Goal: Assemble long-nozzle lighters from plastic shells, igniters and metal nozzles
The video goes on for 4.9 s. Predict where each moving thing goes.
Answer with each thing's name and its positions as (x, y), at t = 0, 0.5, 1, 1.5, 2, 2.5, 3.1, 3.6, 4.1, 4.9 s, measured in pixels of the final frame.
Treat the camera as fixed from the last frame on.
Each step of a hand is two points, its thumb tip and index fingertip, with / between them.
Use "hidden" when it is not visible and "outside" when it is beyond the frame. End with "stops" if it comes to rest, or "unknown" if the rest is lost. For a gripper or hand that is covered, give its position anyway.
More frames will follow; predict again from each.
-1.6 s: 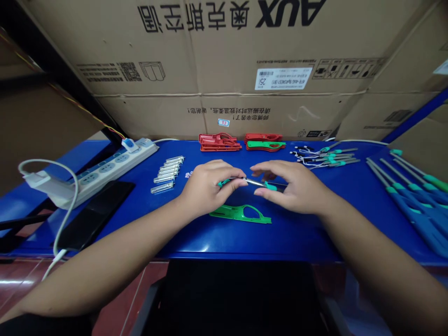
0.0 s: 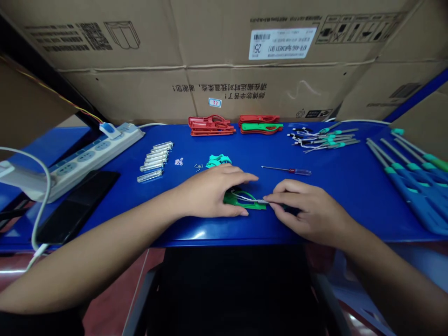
metal nozzle with teal collar and wired igniter: (277, 203) (280, 212) (280, 211) (280, 211) (281, 211) (280, 213) (282, 213) (280, 215) (283, 213) (283, 212)
left hand: (250, 216)/(261, 182) (245, 214)/(251, 196) (245, 214)/(250, 197) (246, 214)/(247, 197) (234, 206)/(234, 202) (233, 207)/(234, 204) (234, 211)/(236, 212) (248, 214)/(246, 213) (248, 210)/(253, 206) (248, 208)/(254, 204)
right hand: (275, 205)/(261, 203) (275, 212)/(262, 211) (276, 210)/(263, 211) (274, 210)/(262, 211) (277, 210)/(265, 210) (275, 211)/(264, 211) (275, 212)/(264, 211) (276, 215)/(264, 210) (278, 212)/(266, 206) (276, 210)/(265, 209)

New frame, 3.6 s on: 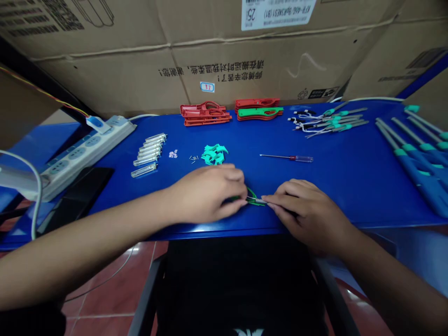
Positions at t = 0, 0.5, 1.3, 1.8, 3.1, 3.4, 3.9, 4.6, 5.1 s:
metal nozzle with teal collar and wired igniter: (279, 205) (282, 203) (282, 203) (280, 198) (278, 193) (275, 194) stops
green plastic lighter shell half: (237, 198) (240, 195) (240, 195) (239, 194) (240, 192) (238, 193) (236, 193) (229, 191) (231, 192)
left hand: (244, 206)/(243, 205) (244, 201)/(250, 197) (244, 200)/(251, 195) (245, 204)/(253, 191) (245, 192)/(251, 192) (243, 189)/(243, 192) (237, 195)/(237, 193) (238, 214)/(237, 212) (233, 194)/(239, 188)
right hand: (274, 205)/(262, 201) (276, 202)/(264, 197) (275, 200)/(263, 200) (272, 198)/(262, 200) (261, 197)/(252, 191) (260, 197)/(249, 195) (260, 197)/(250, 198) stops

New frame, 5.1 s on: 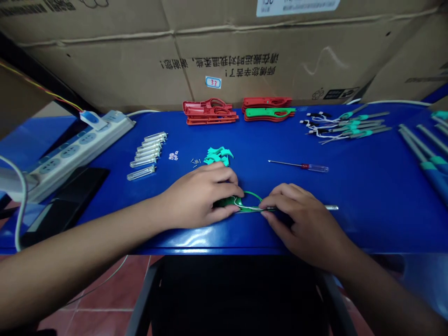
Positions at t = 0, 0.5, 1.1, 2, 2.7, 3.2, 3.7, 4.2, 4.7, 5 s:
metal nozzle with teal collar and wired igniter: (283, 209) (282, 208) (280, 210) (278, 212) (279, 213) (278, 212) (278, 214) (275, 215) (278, 212) (275, 211)
green plastic lighter shell half: (235, 203) (239, 204) (240, 210) (240, 213) (232, 216) (229, 217) (230, 218) (232, 218) stops
left hand: (239, 207)/(245, 199) (241, 211)/(240, 210) (245, 225)/(239, 219) (243, 227)/(240, 222) (231, 216)/(235, 212) (232, 217)/(236, 213) (228, 216)/(234, 213) (233, 222)/(235, 217) (230, 230)/(247, 230) (239, 242)/(244, 232)
right hand: (267, 210)/(260, 210) (267, 213)/(263, 213) (267, 215)/(266, 217) (261, 220)/(258, 218) (262, 219)/(258, 217) (245, 212)/(233, 214) (244, 209)/(233, 217) (269, 224)/(257, 219) (268, 224)/(255, 223) (266, 223)/(253, 223)

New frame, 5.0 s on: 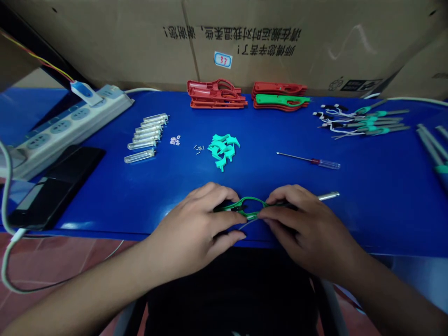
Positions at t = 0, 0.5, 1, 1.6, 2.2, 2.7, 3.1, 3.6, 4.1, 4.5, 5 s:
metal nozzle with teal collar and wired igniter: (283, 206) (287, 210) (296, 208) (303, 215) (302, 208) (290, 208) (287, 205) (288, 206) (286, 206) (284, 208) (283, 209)
green plastic lighter shell half: (238, 211) (240, 211) (243, 206) (247, 207) (247, 205) (242, 205) (240, 205) (240, 205) (237, 207) (235, 205) (233, 205)
left hand: (242, 235)/(248, 225) (246, 221)/(245, 219) (248, 222)/(246, 214) (245, 213)/(245, 212) (245, 214)/(244, 214) (240, 211)/(242, 211) (236, 216)/(248, 207) (230, 219)/(245, 214) (224, 220)/(239, 216) (224, 213)/(240, 212) (226, 211)/(240, 213)
right hand: (271, 218)/(258, 216) (277, 219)/(267, 210) (291, 208)/(276, 207) (288, 205)/(273, 202) (285, 202)/(276, 204) (287, 211)/(264, 211) (275, 209)/(263, 210) (275, 206)/(264, 210) (274, 206)/(263, 209) (271, 211)/(261, 211) (254, 211)/(250, 213)

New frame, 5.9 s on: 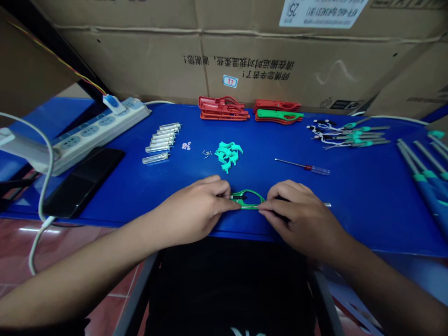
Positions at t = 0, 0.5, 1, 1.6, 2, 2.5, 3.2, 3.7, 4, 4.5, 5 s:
teal plastic trigger: hidden (227, 167) (234, 178) (250, 180) (252, 198) (248, 200) (241, 200) stops
left hand: (226, 205)/(243, 209) (221, 172)/(223, 168) (231, 184)/(231, 181) (245, 187)/(251, 184) (235, 207)/(237, 198) (230, 209)/(237, 208) (230, 207)/(238, 208) (230, 209)/(237, 207) stops
right hand: (264, 208)/(258, 210) (266, 180)/(258, 174) (248, 183)/(236, 170) (251, 185)/(249, 183) (267, 204)/(260, 207) (263, 206)/(257, 210) (256, 204)/(255, 213) (255, 205)/(254, 214) (255, 205)/(253, 213) (252, 204)/(249, 214) (246, 198)/(245, 203)

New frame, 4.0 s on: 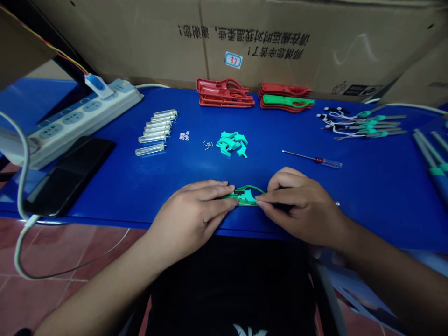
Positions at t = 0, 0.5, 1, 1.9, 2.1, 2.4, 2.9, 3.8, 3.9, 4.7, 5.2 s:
metal nozzle with teal collar and wired igniter: (283, 203) (284, 204) (283, 202) (295, 203) (295, 203) (295, 203) hidden hidden hidden hidden hidden
clear lighter gas tank: (150, 149) (150, 149) (150, 149) (150, 149) (150, 149) (155, 155) (213, 204) (212, 200) (209, 201) (216, 203) (216, 202)
left hand: (232, 210)/(241, 203) (231, 208)/(242, 204) (231, 208)/(241, 203) (180, 151)/(181, 147) (150, 130)/(153, 132) (163, 161)/(162, 156) (222, 207)/(234, 198) (219, 205)/(227, 195) (217, 203)/(227, 192) (219, 207)/(227, 195) (221, 205)/(226, 195)
right hand: (263, 202)/(260, 210) (258, 201)/(255, 211) (252, 194)/(250, 198) (257, 145)/(253, 149) (258, 149)/(255, 153) (253, 159)/(249, 162) (241, 207)/(240, 207) (245, 201)/(243, 206) (245, 200)/(243, 206) stops

